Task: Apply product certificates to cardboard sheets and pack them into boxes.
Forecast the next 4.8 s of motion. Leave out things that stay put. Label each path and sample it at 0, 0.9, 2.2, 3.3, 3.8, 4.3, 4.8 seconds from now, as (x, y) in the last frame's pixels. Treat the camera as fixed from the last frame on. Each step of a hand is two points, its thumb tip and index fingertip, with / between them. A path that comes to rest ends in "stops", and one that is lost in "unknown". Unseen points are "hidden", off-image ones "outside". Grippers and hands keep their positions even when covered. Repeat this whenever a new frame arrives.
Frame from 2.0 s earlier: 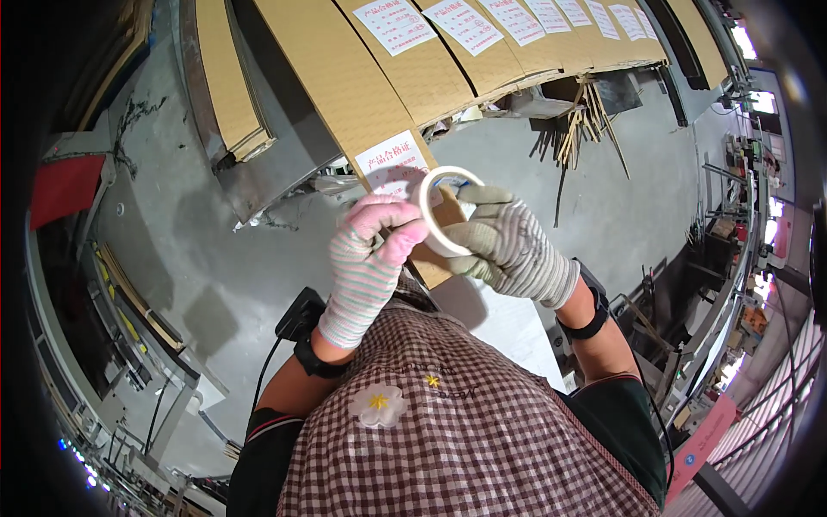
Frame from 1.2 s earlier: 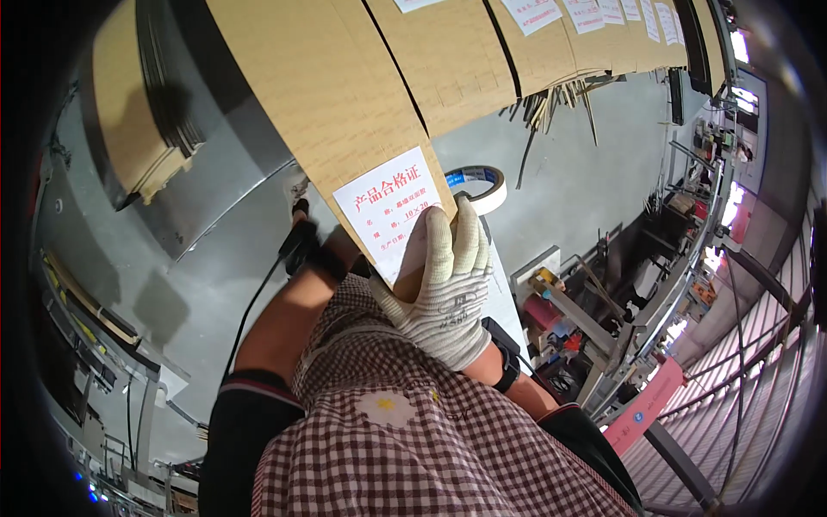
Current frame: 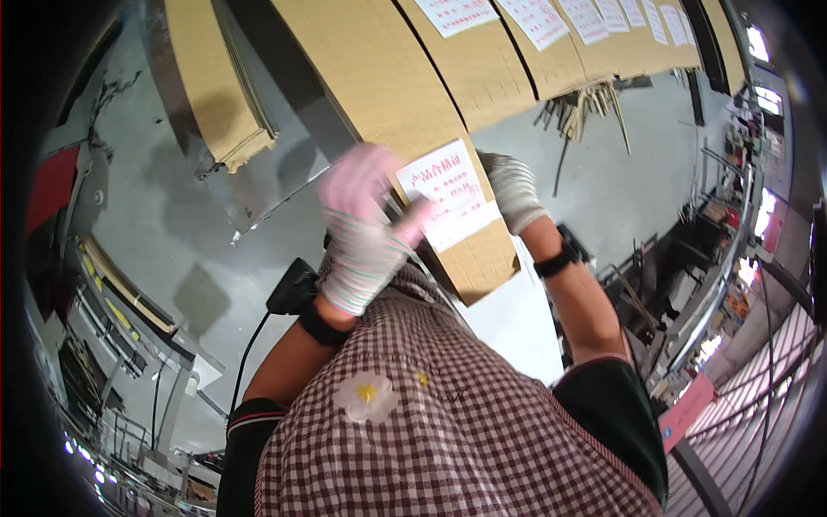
white tape roll: hidden (502, 175) (527, 182) (496, 174) (476, 193) (454, 214) (483, 154)
labeled bundle of cardboard strips: (375, 90) (375, 90) (403, 135) (481, 273) (445, 196) (481, 274) (490, 255)
left hand: (432, 207)/(427, 169) (387, 211)/(384, 208) (456, 232)/(457, 196) (365, 208)/(365, 206) (385, 190)/(392, 176) (438, 203)/(436, 182) (454, 219)/(478, 166)
right hand: (472, 176)/(468, 163) (496, 185)/(509, 166) (512, 189)/(508, 181) (482, 174)/(505, 161) (426, 243)/(451, 178) (451, 234)/(477, 167) (479, 175)/(481, 161)

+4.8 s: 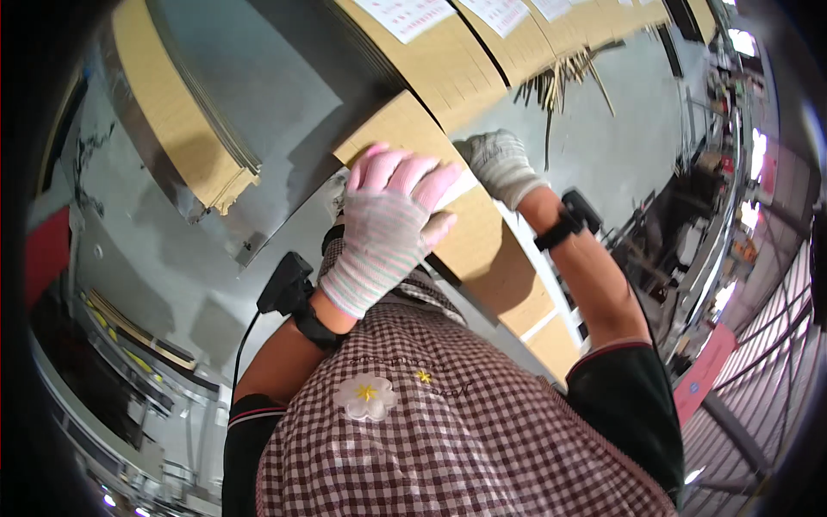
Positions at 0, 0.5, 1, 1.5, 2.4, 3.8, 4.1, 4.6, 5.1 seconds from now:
white tape roll: (465, 150) (578, 359) (523, 380) (459, 399) (463, 399) (507, 272) (565, 250) (552, 198) (524, 117)
labeled bundle of cardboard strips: (485, 252) (533, 320) (602, 399) (424, 443) (428, 442) (308, 98) outside stops
left hand: (446, 221)/(459, 167) (493, 323)/(538, 300) (497, 394)/(540, 327) (405, 454)/(391, 415) (400, 442)/(387, 409) (389, 300)/(472, 231) (215, 169)/(255, 119) outside outside/(279, 4)
right hand: (464, 171)/(464, 157) (581, 371)/(579, 333) (590, 410)/(591, 381) (421, 444)/(430, 409) (446, 448)/(440, 399) (498, 291)/(514, 268) (546, 246)/(546, 241) (527, 246)/(521, 245) (501, 104)/(501, 95)

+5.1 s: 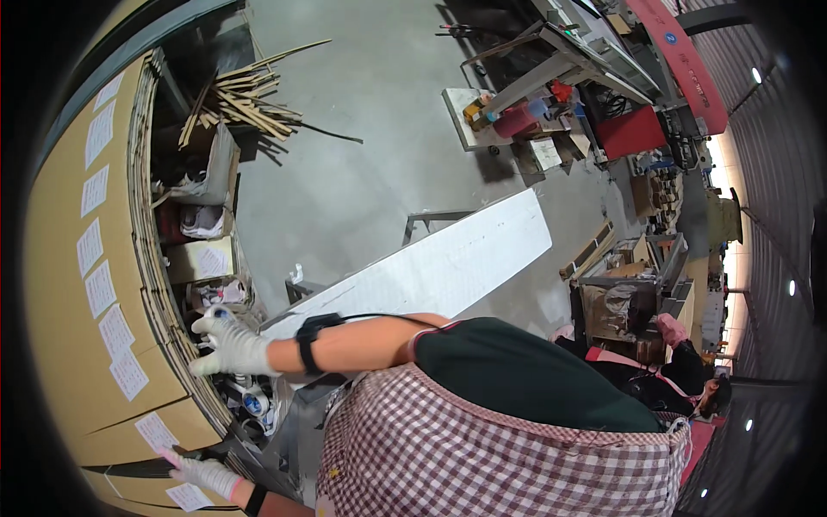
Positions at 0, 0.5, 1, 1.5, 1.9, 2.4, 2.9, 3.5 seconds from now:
white tape roll: (217, 318) (222, 342) (230, 372) (241, 407) (256, 422) (222, 355) (283, 419) (217, 354)
labeled bundle of cardboard strips: (123, 442) (134, 441) (177, 428) (179, 463) (179, 463) (185, 431) (192, 425) (184, 435)
left hand: (158, 444)/(162, 448) (177, 427)/(178, 410) (244, 394)/(233, 401) (263, 393)/(238, 403) (289, 437)/(292, 443) (271, 376)/(270, 362) (288, 411)/(283, 406) (272, 391)/(243, 395)
right hand: (201, 369)/(204, 331) (182, 378)/(188, 366) (268, 335)/(257, 331) (279, 399)/(219, 408) (279, 426)/(258, 433) (290, 406)/(231, 384) (288, 397)/(226, 379) (243, 369)/(241, 363)

